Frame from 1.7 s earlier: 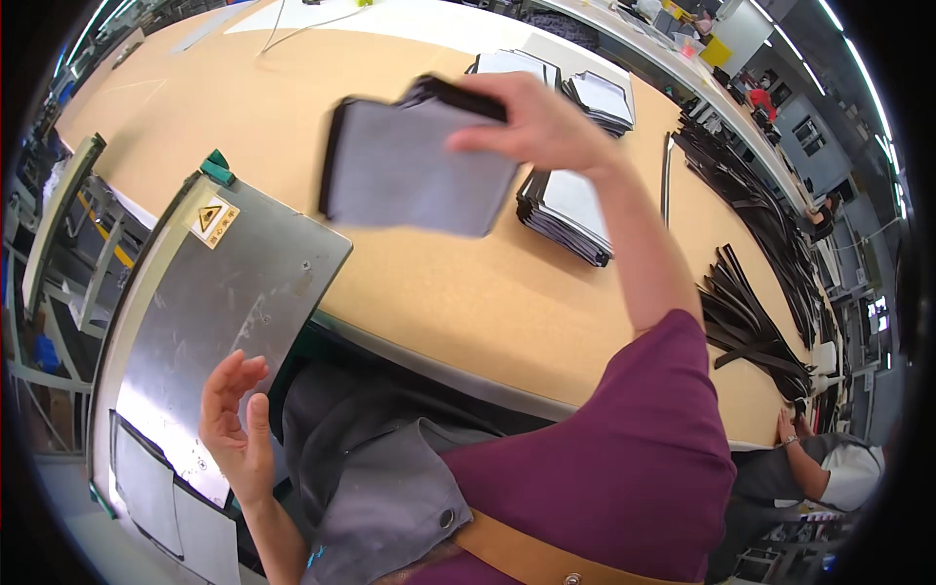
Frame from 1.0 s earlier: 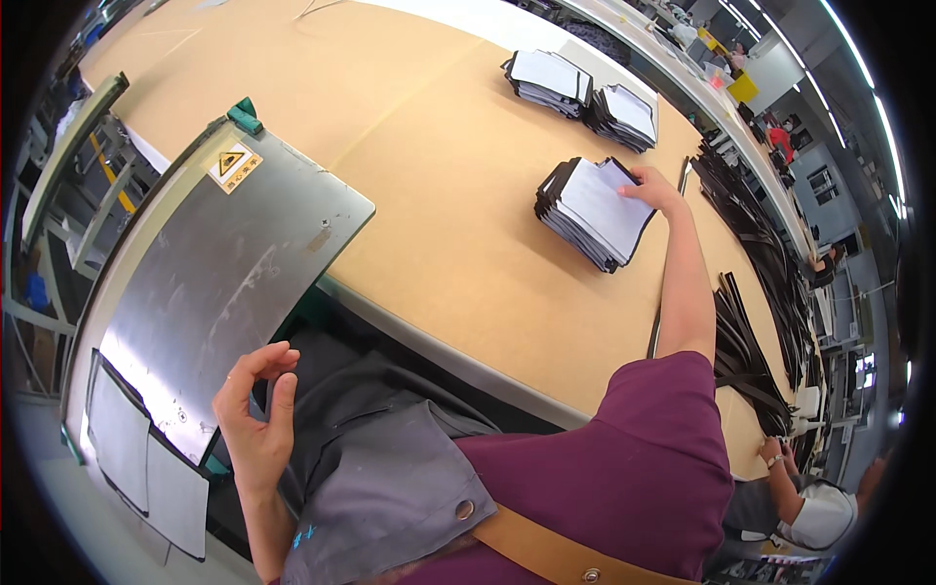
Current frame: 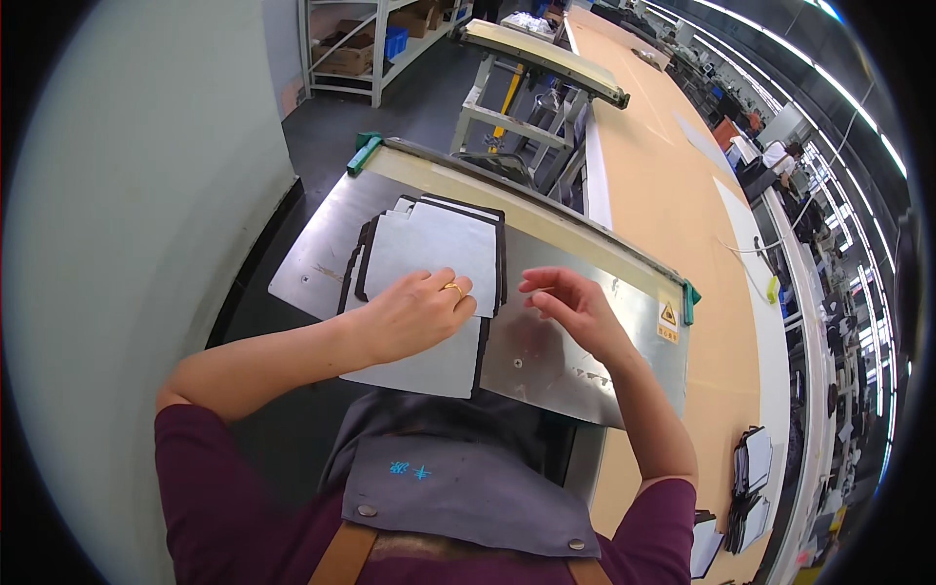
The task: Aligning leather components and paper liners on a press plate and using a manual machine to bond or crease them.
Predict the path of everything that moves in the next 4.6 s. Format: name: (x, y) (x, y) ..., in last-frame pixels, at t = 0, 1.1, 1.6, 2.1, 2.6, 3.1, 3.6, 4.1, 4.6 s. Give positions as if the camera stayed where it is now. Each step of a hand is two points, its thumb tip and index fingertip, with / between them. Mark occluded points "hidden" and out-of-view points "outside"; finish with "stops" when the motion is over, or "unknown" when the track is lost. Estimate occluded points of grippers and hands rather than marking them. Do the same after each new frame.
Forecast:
black leather panel with white liner 1: (430, 260) (503, 307) (566, 276) (567, 271) (565, 275) (614, 341) (607, 348) stops
black leather panel with white liner 2: hidden (514, 217) (510, 230) (510, 230) (510, 230) (526, 239) (538, 246) (551, 249) (554, 253)
left hand: (443, 314)/(450, 306) (497, 294)/(487, 234) (562, 298)/(559, 243) (566, 301)/(565, 235) (534, 264)/(516, 230) unknown
right hand: (539, 299)/(530, 280) (533, 323)/(530, 271) (583, 288)/(597, 252) (581, 286)/(600, 252) (580, 299)/(585, 257) (633, 349)/(634, 320) (548, 293)/(551, 245) (559, 282)/(581, 243) (556, 280)/(580, 244)

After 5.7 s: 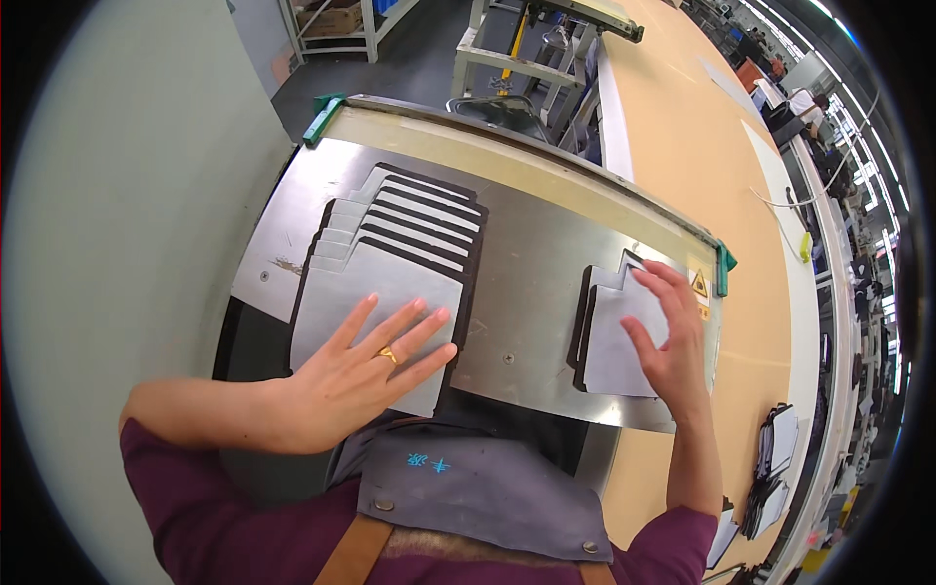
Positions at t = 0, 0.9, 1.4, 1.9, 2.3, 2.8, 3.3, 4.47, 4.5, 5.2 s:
black leather panel with white liner 3: (376, 329) (564, 245) (561, 238) (617, 183) (552, 231) (494, 167) (428, 277) stops
black leather panel with white liner 4: hidden (596, 184) (585, 176) (569, 193) (555, 207) (514, 247) (544, 236) (541, 211) stops
left hand: (383, 391)/(453, 343) (570, 288)/(574, 205) (556, 303)/(570, 250) (560, 159)/(576, 153) (545, 249)/(558, 240) (433, 144)/(450, 144) (517, 278)/(538, 207) (547, 244)/(524, 167) stops
right hand: (630, 319)/(645, 275) (628, 218)/(632, 194) (606, 227)/(610, 198) (606, 219)/(603, 200) (617, 222)/(619, 207) (566, 255)/(569, 201) (583, 242)/(579, 200) (571, 240)/(582, 197) (571, 240)/(583, 197) (578, 232)/(587, 196)

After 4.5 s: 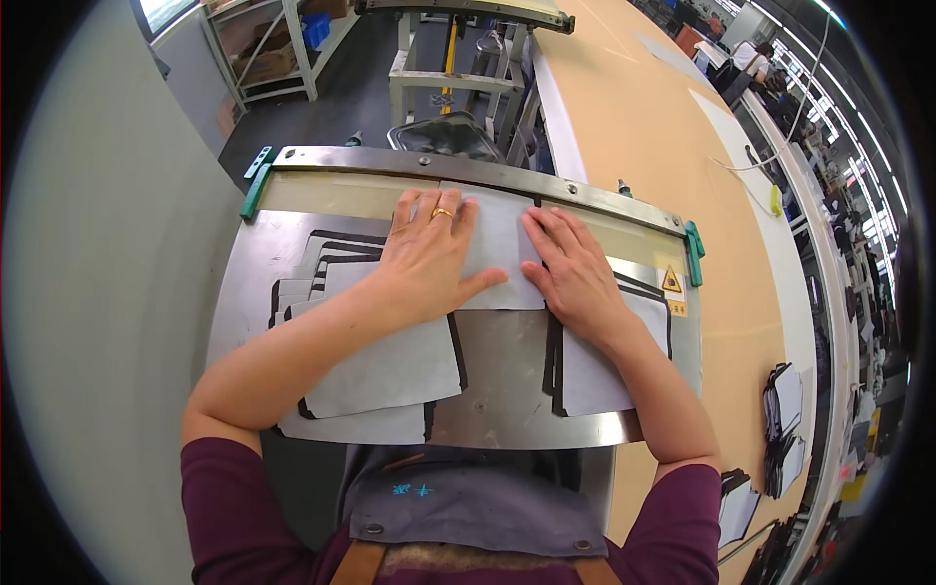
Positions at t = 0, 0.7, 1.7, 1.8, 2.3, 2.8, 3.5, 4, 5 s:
black leather panel with white liner 3: (382, 345) (382, 345) (382, 345) (382, 345) (371, 341) (481, 265) (497, 251) (493, 254) (599, 349)
black leather panel with white liner 4: (484, 249) (490, 249) (630, 338) (612, 345) (598, 356) (598, 356) (598, 356) (598, 356) hidden
black leather panel with white liner 5: (366, 424) (366, 424) (366, 424) (366, 424) (366, 424) (366, 424) (366, 424) (366, 424) (347, 375)
left hand: (500, 275)/(463, 200) (496, 270)/(463, 197) (587, 283)/(591, 240) (577, 305)/(587, 261) (382, 275)/(377, 246) (475, 222)/(473, 192) (501, 282)/(494, 207) (459, 235)/(436, 208) (372, 328)/(366, 292)
right hand: (524, 266)/(529, 218) (530, 256)/(533, 216) (676, 300)/(687, 250) (656, 323)/(672, 274) (567, 317)/(571, 266) (543, 229)/(550, 184) (532, 261)/(545, 210) (532, 261)/(546, 209) (530, 330)/(521, 282)

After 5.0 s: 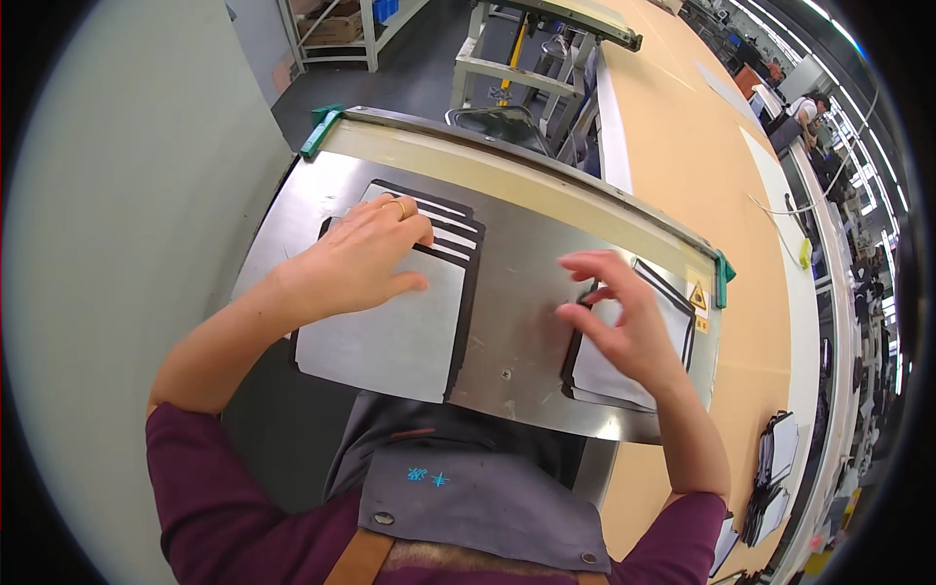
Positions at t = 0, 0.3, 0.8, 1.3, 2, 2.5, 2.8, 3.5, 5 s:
black leather panel with white liner 5: (380, 322) (384, 323) (556, 256) (551, 248) (553, 245) (552, 248) (549, 244) (554, 243) (645, 343)
black leather panel with white liner 6: hidden hidden (394, 311) (394, 311) (394, 311) (394, 311) (394, 311) (394, 311) (543, 243)
left hand: (414, 281)/(416, 245) (417, 276)/(413, 253) (542, 215)/(548, 184) (548, 266)/(552, 196) (553, 266)/(560, 196) (545, 268)/(539, 196) (542, 263)/(536, 194) (473, 215)/(466, 186) (538, 218)/(540, 184)
right hand: (567, 310)/(566, 263) (465, 303)/(470, 257) (597, 230)/(604, 211) (583, 256)/(598, 212) (578, 257)/(599, 208) (572, 265)/(597, 218) (570, 260)/(596, 215) (594, 217)/(599, 209) (595, 221)/(607, 196)

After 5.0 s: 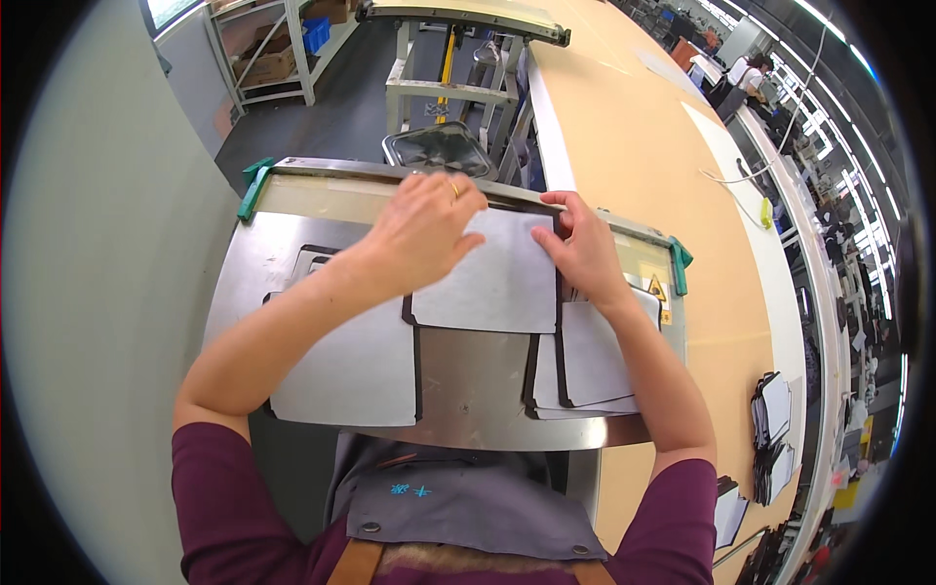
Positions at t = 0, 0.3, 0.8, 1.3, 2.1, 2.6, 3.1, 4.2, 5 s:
black leather panel with white liner 6: (484, 271) (489, 262) (486, 256) (484, 267) (490, 278) (613, 358) (601, 370) stops
black leather panel with white liner 7: (348, 363) (348, 363) (348, 363) (348, 363) (348, 363) (348, 363) (354, 357) (482, 256) (476, 262)
left hand: (476, 245)/(473, 210) (483, 288)/(463, 219) (480, 279)/(462, 208) (445, 244)/(429, 218) (463, 233)/(444, 210) (480, 290)/(477, 261) (393, 286)/(387, 268) unknown
right hand: (537, 235)/(546, 206) (525, 269)/(537, 225) (515, 275)/(530, 223) (515, 268)/(535, 210) (536, 234)/(550, 173) (655, 321)/(676, 264) (431, 312)/(423, 263) (509, 273)/(523, 222) (511, 265)/(531, 209)

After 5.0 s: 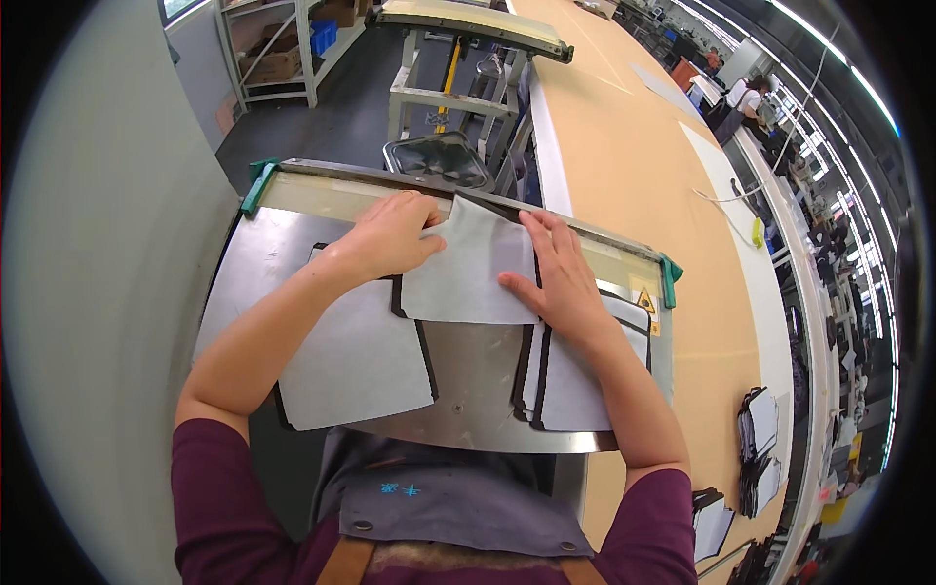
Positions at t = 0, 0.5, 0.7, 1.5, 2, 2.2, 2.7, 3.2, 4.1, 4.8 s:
black leather panel with white liner 7: (471, 266) (613, 362) (603, 372) (594, 371) stops
black leather panel with white liner 8: (355, 354) (355, 354) (355, 354) (381, 348) (386, 341) (380, 339) (437, 263) (475, 257) (468, 257) (463, 259)
left hand: (441, 242)/(424, 221) (552, 346)/(548, 325) (556, 342)/(565, 308) (362, 312)/(359, 283) (377, 300)/(370, 287) (386, 292)/(382, 279) (428, 206)/(426, 189) (478, 288)/(469, 227) (474, 302)/(463, 223) (464, 276)/(443, 222)
right hand: (504, 271)/(525, 218) (637, 309)/(640, 289) (607, 344)/(621, 297) (522, 367)/(527, 316) (430, 314)/(435, 297) (452, 315)/(450, 285) (512, 226)/(524, 242) (503, 275)/(511, 229) (502, 278)/(506, 228) (499, 283)/(510, 235)

